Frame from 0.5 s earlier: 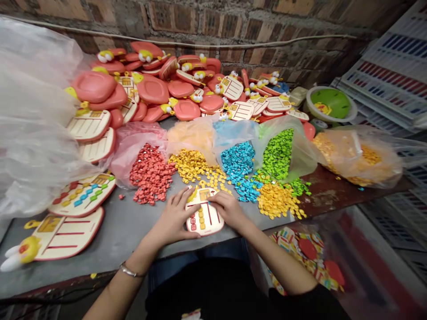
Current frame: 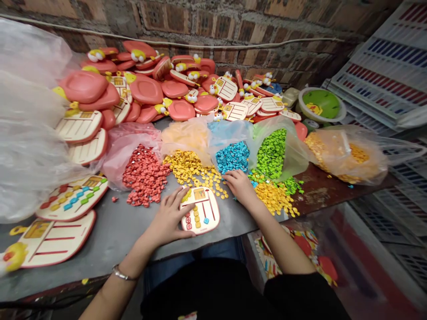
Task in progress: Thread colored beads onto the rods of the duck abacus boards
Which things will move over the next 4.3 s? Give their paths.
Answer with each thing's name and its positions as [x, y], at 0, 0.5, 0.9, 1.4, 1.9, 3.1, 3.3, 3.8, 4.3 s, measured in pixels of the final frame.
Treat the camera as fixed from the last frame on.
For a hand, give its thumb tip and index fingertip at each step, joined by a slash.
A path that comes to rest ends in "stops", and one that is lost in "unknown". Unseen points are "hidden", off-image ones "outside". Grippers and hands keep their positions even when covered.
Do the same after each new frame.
right hand: [225, 182]/[221, 182] [208, 192]/[204, 194] [205, 203]/[201, 207] [229, 182]/[225, 185] [229, 181]/[225, 180] [234, 189]/[228, 189] [224, 187]/[220, 187] [208, 192]/[203, 194] [205, 202]/[202, 206]

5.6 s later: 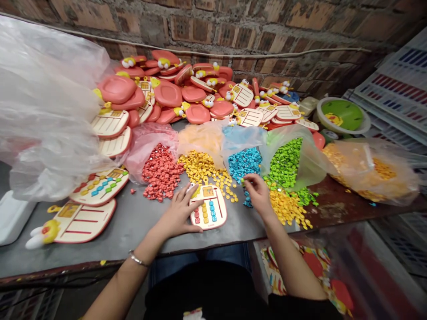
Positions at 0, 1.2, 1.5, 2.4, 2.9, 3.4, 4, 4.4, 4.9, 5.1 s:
right hand: [246, 180]/[243, 178] [215, 188]/[211, 186] [219, 197]/[211, 193] [217, 197]/[212, 197] [247, 181]/[243, 183] [217, 185]/[216, 185] [215, 191]/[214, 194] [224, 191]/[223, 194] [236, 206]/[229, 205] [237, 211]/[231, 209]

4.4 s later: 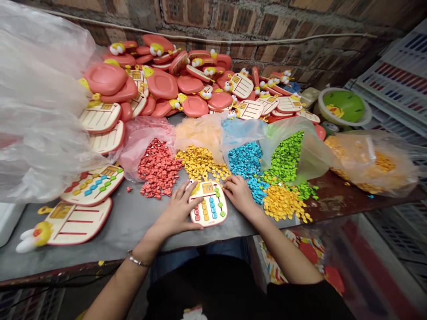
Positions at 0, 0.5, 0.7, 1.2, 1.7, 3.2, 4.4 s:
cream and red duck abacus board: [207, 204] [208, 203] [208, 204] [208, 204] [208, 203] [207, 203] [204, 211]
left hand: [203, 227]/[204, 199] [202, 226]/[203, 199] [201, 227]/[203, 200] [202, 226]/[203, 200] [202, 227]/[203, 200] [202, 229]/[203, 201] [209, 207]/[217, 196]
right hand: [224, 187]/[223, 189] [236, 202]/[230, 201] [238, 207]/[231, 205] [236, 201]/[232, 203] [216, 183]/[214, 188] [216, 184]/[215, 183] [209, 211]/[204, 197]

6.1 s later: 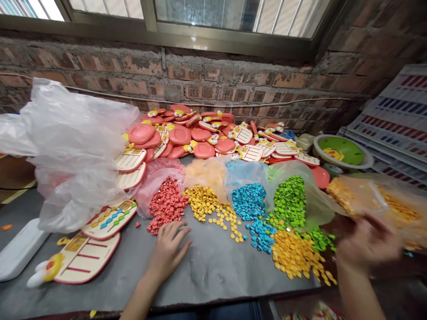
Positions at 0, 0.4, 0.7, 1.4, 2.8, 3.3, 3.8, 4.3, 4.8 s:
cream and red duck abacus board: [251, 153] [251, 153] [252, 151] [217, 254] [210, 255] [211, 252] [212, 252] [213, 257] [210, 255]
left hand: [187, 238]/[190, 231] [184, 237]/[188, 231] [185, 236]/[189, 231] [181, 243]/[184, 236] [194, 256]/[192, 233] [202, 274]/[198, 231] [206, 285]/[199, 229] [205, 284]/[199, 229] [202, 277]/[197, 227]
right hand: [366, 216]/[369, 212] [255, 146]/[256, 145] [257, 146]/[257, 148] [219, 287]/[221, 265] [176, 208]/[175, 207] [208, 214]/[206, 213] [219, 232]/[219, 239] [197, 254]/[196, 256] [194, 247]/[190, 252]

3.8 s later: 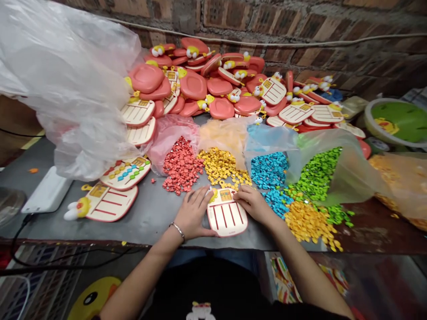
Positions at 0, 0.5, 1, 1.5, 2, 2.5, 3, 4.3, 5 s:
small red bead: hidden hidden [209, 205] [214, 227] stops
right hand: [235, 196]/[234, 202] [212, 213]/[211, 215] [210, 207]/[205, 210] [202, 181]/[199, 181] [226, 180]/[221, 180] [234, 194]/[232, 196] [228, 204]/[229, 195] [236, 190]/[233, 191] [218, 204]/[216, 205]

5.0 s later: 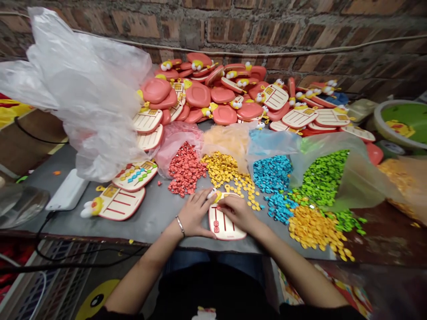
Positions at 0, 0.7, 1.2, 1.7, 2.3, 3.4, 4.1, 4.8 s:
left hand: [218, 238]/[218, 195] [217, 238]/[218, 196] [217, 239]/[217, 195] [217, 240]/[216, 195] [217, 240]/[218, 196] [218, 242]/[221, 205] stops
right hand: [220, 206]/[218, 208] [203, 176]/[202, 175] [235, 192]/[231, 193] [238, 204]/[235, 207] [221, 209]/[218, 208] [239, 201]/[235, 205] [229, 193]/[226, 192] [233, 180]/[230, 181]

